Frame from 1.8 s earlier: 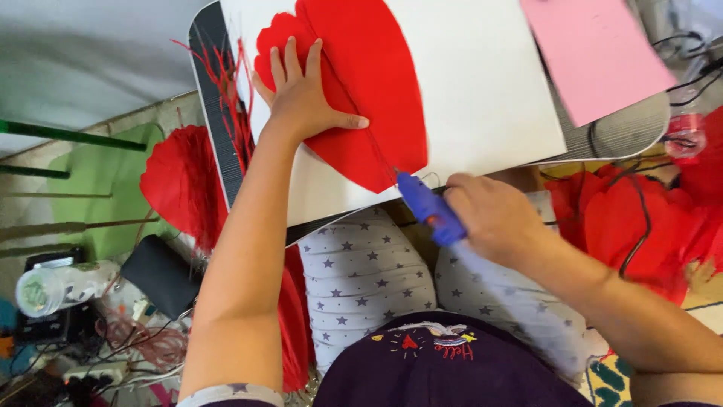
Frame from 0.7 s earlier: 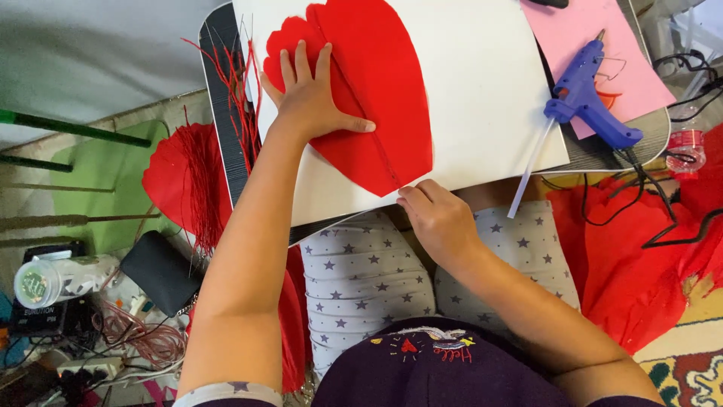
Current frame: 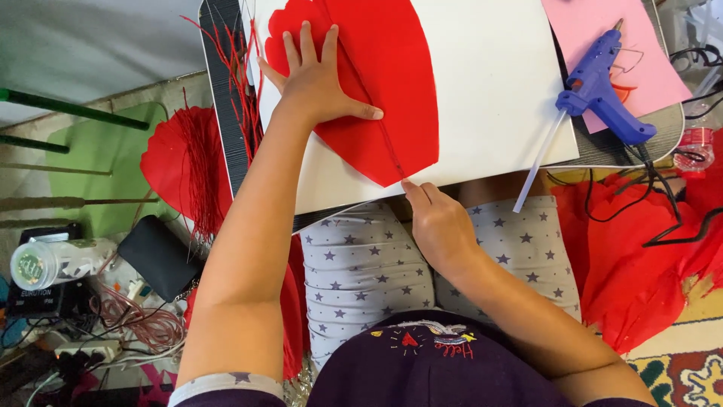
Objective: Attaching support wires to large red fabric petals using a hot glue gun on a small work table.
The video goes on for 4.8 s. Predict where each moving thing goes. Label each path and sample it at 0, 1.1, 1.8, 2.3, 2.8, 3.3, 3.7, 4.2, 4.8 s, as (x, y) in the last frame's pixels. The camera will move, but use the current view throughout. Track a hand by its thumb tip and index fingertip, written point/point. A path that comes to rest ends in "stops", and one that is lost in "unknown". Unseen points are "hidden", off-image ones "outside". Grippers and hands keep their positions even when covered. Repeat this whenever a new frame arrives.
left hand: (373, 119)/(332, 31) (370, 124)/(329, 33) (370, 113)/(325, 28) (367, 112)/(323, 26) stops
right hand: (419, 203)/(408, 183) (396, 149)/(389, 148) (383, 132)/(379, 133) (363, 72)/(354, 72) outside outside outside (328, 3)/outside outside

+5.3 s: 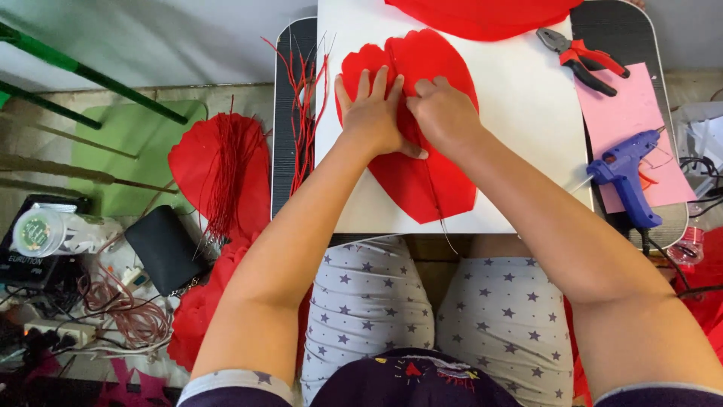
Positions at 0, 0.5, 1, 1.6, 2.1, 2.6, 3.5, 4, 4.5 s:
left hand: (425, 158)/(396, 80) (417, 155)/(404, 100) (421, 158)/(404, 102) (412, 154)/(407, 103) (424, 169)/(406, 103) (418, 171)/(404, 103) (408, 148)/(402, 141) (380, 170)/(398, 155) (461, 261)/(468, 219)
right hand: (424, 114)/(418, 111) (436, 108)/(417, 109) (428, 135)/(418, 121) (424, 158)/(421, 145) (448, 178)/(436, 143) (445, 230)/(436, 193) (437, 176)/(438, 147) (495, 208)/(466, 168) (444, 267)/(445, 257)

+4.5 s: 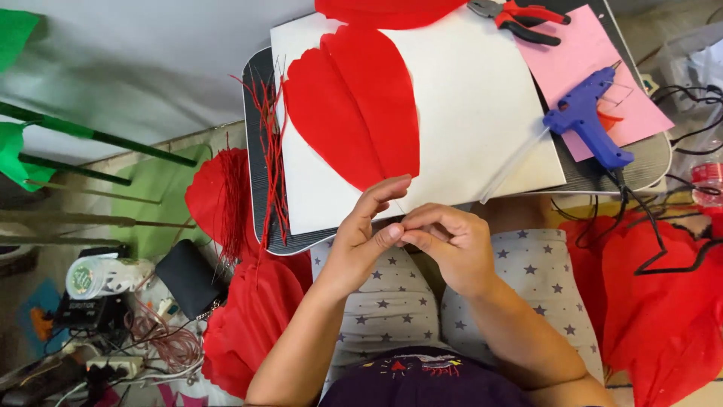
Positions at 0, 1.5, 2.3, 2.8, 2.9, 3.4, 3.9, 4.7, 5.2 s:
left hand: (405, 224)/(410, 182) (430, 215)/(405, 227) (415, 206)/(394, 248) (396, 207)/(393, 243) (393, 200)/(405, 234) (376, 197)/(384, 241) (379, 219)/(414, 263) (416, 230)/(421, 248) (410, 219)/(419, 237)
right hand: (401, 235)/(401, 225) (459, 235)/(420, 216) (447, 247)/(413, 218) (435, 254)/(407, 214) (426, 258)/(403, 210) (462, 256)/(428, 201) (457, 231)/(457, 250) (472, 218)/(433, 227) (461, 231)/(421, 223)

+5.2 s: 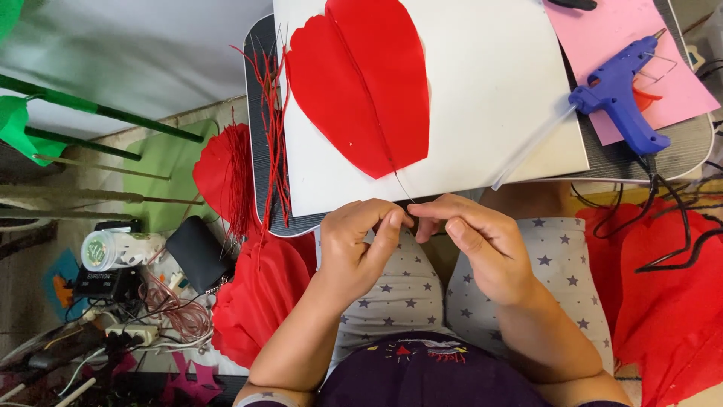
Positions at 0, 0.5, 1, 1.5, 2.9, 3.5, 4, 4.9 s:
left hand: (398, 207)/(409, 226) (380, 193)/(384, 217) (404, 227)/(403, 196) (413, 223)/(423, 210) (368, 260)/(366, 274) (365, 245)/(364, 260) (396, 264)/(397, 255) (401, 258)/(403, 254)
right hand: (453, 220)/(412, 211) (409, 248)/(388, 203) (435, 231)/(425, 225) (442, 224)/(430, 225) (503, 247)/(531, 211) (518, 226)/(540, 208) (431, 266)/(431, 254) (430, 264)/(419, 234)

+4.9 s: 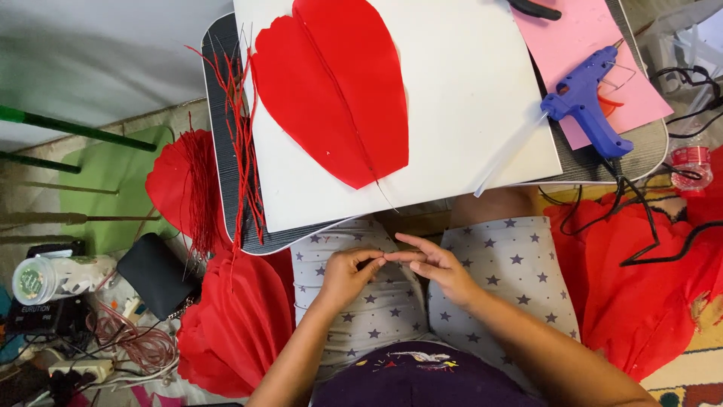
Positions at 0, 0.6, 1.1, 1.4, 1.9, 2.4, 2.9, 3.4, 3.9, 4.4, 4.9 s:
large red fabric petal: (334, 88) (334, 88) (334, 88) (334, 88) (334, 88) (334, 88) (334, 88) (325, 84) (338, 112) (360, 117) (337, 100)
left hand: (381, 261)/(383, 257) (384, 263)/(385, 260) (387, 272)/(384, 269) (363, 239)/(363, 229) (309, 162)/(310, 138) (306, 163)/(309, 141) (314, 164)/(314, 142) (353, 170)/(359, 137) (381, 219)/(370, 167) (386, 148)/(377, 90) (275, 100)/(263, 73)
right hand: (411, 265)/(398, 236) (415, 260)/(400, 236) (412, 256)/(413, 250) (407, 222)/(403, 220) (361, 155)/(358, 153) (318, 147)/(329, 150) (403, 280)/(413, 279) (388, 245)/(406, 249) (414, 386)/(385, 386) (447, 208)/(447, 186) (449, 210)/(448, 189)

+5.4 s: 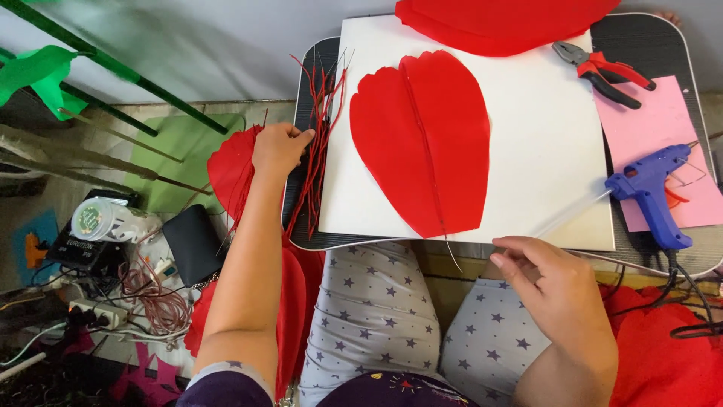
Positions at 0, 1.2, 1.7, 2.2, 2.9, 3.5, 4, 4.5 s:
red wrapped support wire: (307, 136) (293, 153) (412, 243) (432, 262) (442, 275) (447, 283) (437, 276) (434, 275)
left hand: (309, 132)/(303, 149) (292, 125)/(295, 137) (402, 253)/(406, 243) (425, 272)/(442, 259) (435, 286)/(457, 273) (447, 286)/(466, 279) (445, 282)/(455, 261) (444, 281)/(450, 257)
right hand: (497, 262)/(500, 243) (489, 268)/(491, 245) (485, 229)/(468, 220) (482, 224)/(464, 227) (475, 235)/(457, 242) (489, 229)/(467, 237) (463, 252)/(463, 243) (454, 251)/(456, 240)

